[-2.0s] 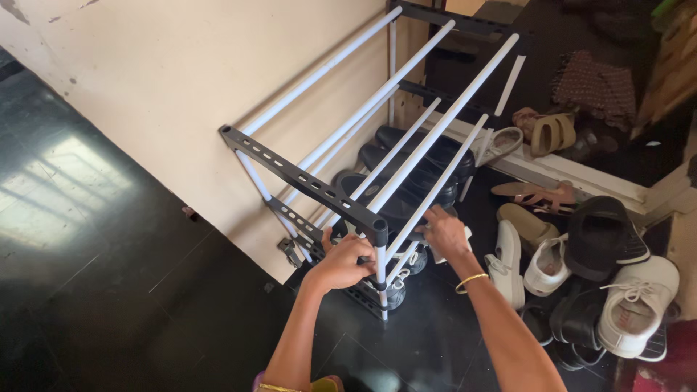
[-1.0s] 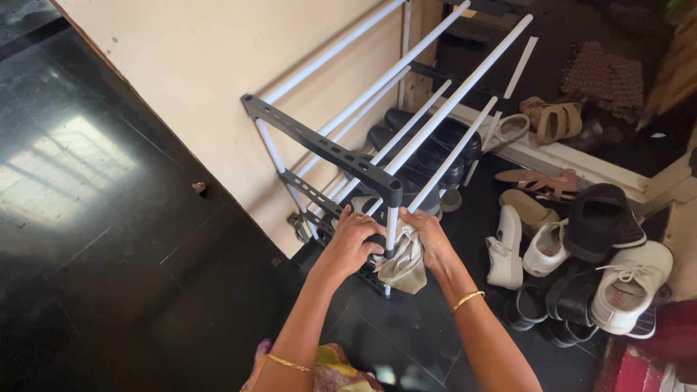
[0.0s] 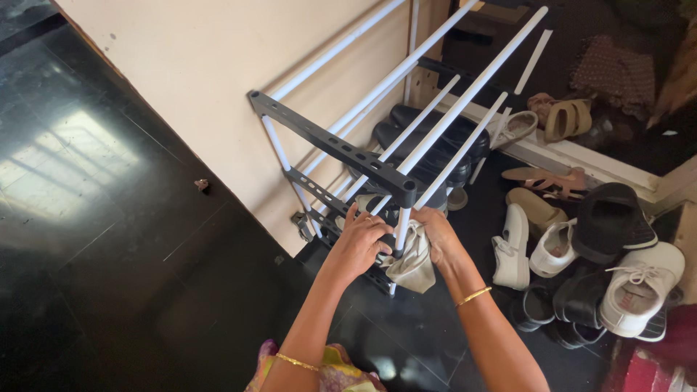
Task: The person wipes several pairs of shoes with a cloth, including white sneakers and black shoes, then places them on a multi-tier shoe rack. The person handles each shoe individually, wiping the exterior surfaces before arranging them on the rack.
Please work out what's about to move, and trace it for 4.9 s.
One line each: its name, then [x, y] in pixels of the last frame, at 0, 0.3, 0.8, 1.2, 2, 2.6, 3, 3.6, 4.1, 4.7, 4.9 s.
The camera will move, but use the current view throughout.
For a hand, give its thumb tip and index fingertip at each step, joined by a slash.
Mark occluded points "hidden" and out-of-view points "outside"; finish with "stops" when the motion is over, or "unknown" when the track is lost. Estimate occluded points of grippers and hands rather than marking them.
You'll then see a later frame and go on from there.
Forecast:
off-white wiping cloth: [413, 261] [417, 260] [420, 258] [424, 274] [399, 268] [397, 269] [438, 259] [410, 239] [428, 252] [530, 276] [529, 269]
left hand: [388, 250]/[391, 235] [388, 251]/[391, 235] [391, 251]/[392, 235] [390, 257]/[389, 233] [392, 258]/[383, 236] [390, 255]/[383, 232] [408, 254]/[392, 225] [400, 224]/[398, 229] [410, 232]/[394, 224] [548, 278]/[543, 262] outside
right hand: [408, 211]/[402, 215] [410, 213]/[404, 217] [410, 211]/[403, 221] [409, 233]/[403, 230] [406, 208]/[398, 213] [406, 209]/[393, 217] [444, 201]/[430, 213] [428, 183]/[415, 199] [440, 195]/[433, 214] [550, 236]/[545, 244] [559, 238]/[553, 246]

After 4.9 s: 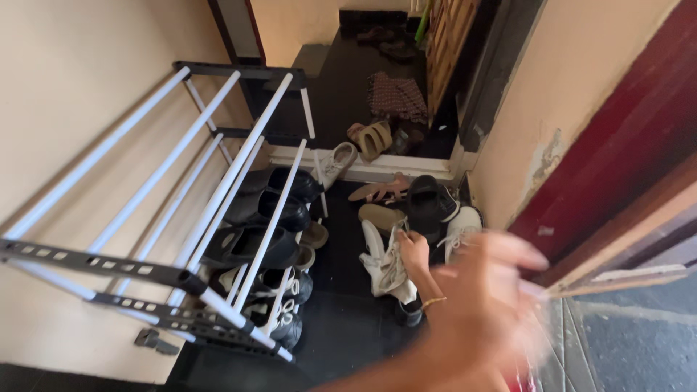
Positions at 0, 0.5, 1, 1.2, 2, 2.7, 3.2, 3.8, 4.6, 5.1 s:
off-white wiping cloth: [392, 266] [399, 259] [479, 286] [482, 304] [431, 239] [334, 334] [410, 299] [392, 293] [381, 245] [391, 277]
white lace-up sneaker: [463, 229] [463, 229] [467, 235] [464, 238] [450, 201] [297, 222] [366, 263] [364, 250] [321, 279] [340, 275]
left hand: [500, 298]/[496, 272] [551, 353]/[536, 321] [408, 266]/[379, 231] [369, 262]/[355, 251] [356, 277]/[354, 284] [302, 265]/[285, 250] [314, 291]/[309, 246] [318, 278]/[327, 276] [321, 274]/[332, 268] [336, 287]/[340, 278]
right hand: [400, 231]/[400, 238] [408, 223]/[407, 234] [447, 251]/[459, 242] [453, 274]/[456, 271] [447, 222]/[460, 220] [346, 290]/[338, 290] [405, 227]/[405, 223] [412, 229]/[412, 218] [355, 254]/[363, 244] [416, 225]/[414, 229]

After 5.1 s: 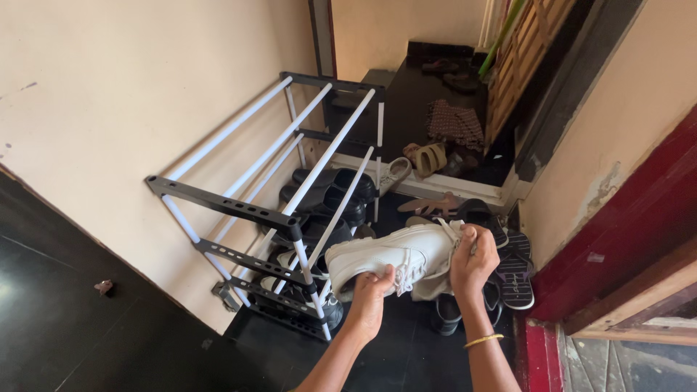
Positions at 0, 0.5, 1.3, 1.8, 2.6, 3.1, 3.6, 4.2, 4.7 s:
off-white wiping cloth: [441, 267] [430, 282] [447, 238] [375, 252] [433, 259] [398, 277] [413, 296] [389, 251] [420, 262]
white lace-up sneaker: [397, 257] [391, 266] [382, 259] [373, 254] [402, 230] [383, 211] [425, 249] [407, 247] [376, 235]
left hand: [391, 268]/[393, 263] [418, 296]/[408, 280] [410, 296]/[395, 270] [402, 290]/[398, 278] [363, 252]/[381, 241] [348, 240]/[367, 227] [402, 262]/[393, 243] [398, 280]/[399, 269] [390, 259]/[380, 251]
right hand: [470, 225]/[467, 229] [470, 228]/[456, 238] [452, 225]/[475, 218] [388, 261]/[385, 236] [423, 257]/[444, 244] [380, 282]/[401, 267] [433, 259]/[434, 249] [402, 262]/[390, 237] [422, 269]/[428, 250]

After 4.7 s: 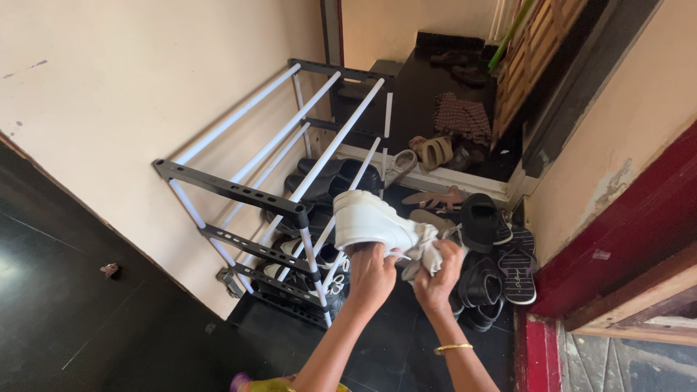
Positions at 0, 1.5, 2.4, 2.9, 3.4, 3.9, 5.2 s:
off-white wiping cloth: [427, 255] [467, 220] [408, 269] [344, 296] [344, 294] [400, 301] [349, 243]
white lace-up sneaker: [383, 226] [403, 242] [398, 202] [399, 190] [389, 193] [386, 191] [278, 216]
left hand: [397, 251]/[387, 242] [383, 244]/[394, 238] [328, 229]/[378, 217] [332, 224]/[382, 206] [334, 226]/[376, 208] [371, 225]/[394, 220] [367, 263]/[369, 272]
right hand: [429, 262]/[436, 243] [470, 228]/[478, 209] [391, 275]/[403, 258] [361, 294]/[384, 277] [362, 305]/[367, 289] [387, 279]/[394, 257] [331, 225]/[317, 215]

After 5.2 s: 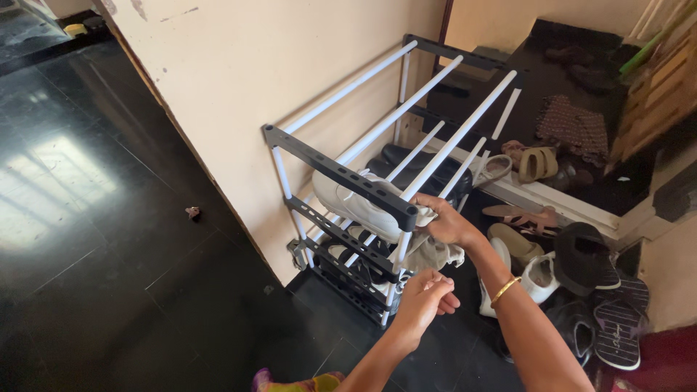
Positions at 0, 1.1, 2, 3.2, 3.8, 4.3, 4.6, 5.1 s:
off-white wiping cloth: [430, 250] [467, 293] [499, 337] [485, 313] [489, 314] [442, 363] [441, 374] [471, 340]
white strap shoe: [539, 277] [539, 277] [534, 280] [526, 274] [530, 209] [450, 308] [450, 303] [446, 307]
left hand: [450, 279]/[448, 289] [455, 278]/[453, 288] [462, 278]/[463, 289] [481, 287]/[482, 297] [496, 265]/[507, 261] [466, 268]/[472, 271] [462, 269]/[466, 272] [466, 272]/[470, 277]
right hand: [415, 226]/[402, 212] [455, 269]/[459, 251] [501, 303]/[533, 283] [498, 287]/[517, 282] [478, 288]/[490, 282] [445, 337]/[442, 312] [441, 348]/[437, 317] [488, 319]/[513, 315]

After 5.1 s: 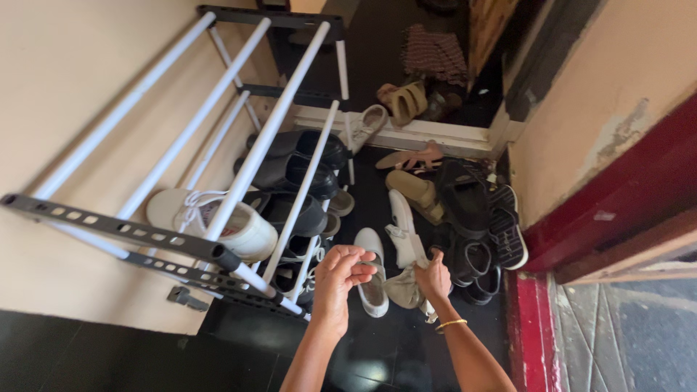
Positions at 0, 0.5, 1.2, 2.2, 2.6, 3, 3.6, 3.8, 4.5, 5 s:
off-white wiping cloth: [406, 289] [409, 265] [379, 187] [409, 202] [440, 211] [452, 216] [447, 204] [441, 164] [364, 219] [477, 127]
white lace-up sneaker: [364, 128] [364, 128] [364, 128] [375, 171] [381, 198] [350, 209] [359, 210] [353, 169] [361, 181] [367, 215]
left hand: [355, 253]/[361, 255] [384, 279]/[374, 275] [363, 293]/[354, 282] [355, 295]/[350, 282] [354, 290]/[351, 274] [367, 261]/[348, 217] [372, 251]/[351, 200] [333, 217]/[323, 197] [294, 223]/[341, 195] [404, 238]/[395, 216]
right hand: [414, 263]/[435, 249] [412, 238]/[426, 228] [379, 168]/[387, 147] [383, 186]/[381, 174] [399, 207]/[386, 194] [394, 225]/[379, 217] [373, 231]/[351, 212] [471, 134]/[482, 124] [364, 227]/[367, 191] [481, 87]/[515, 71]

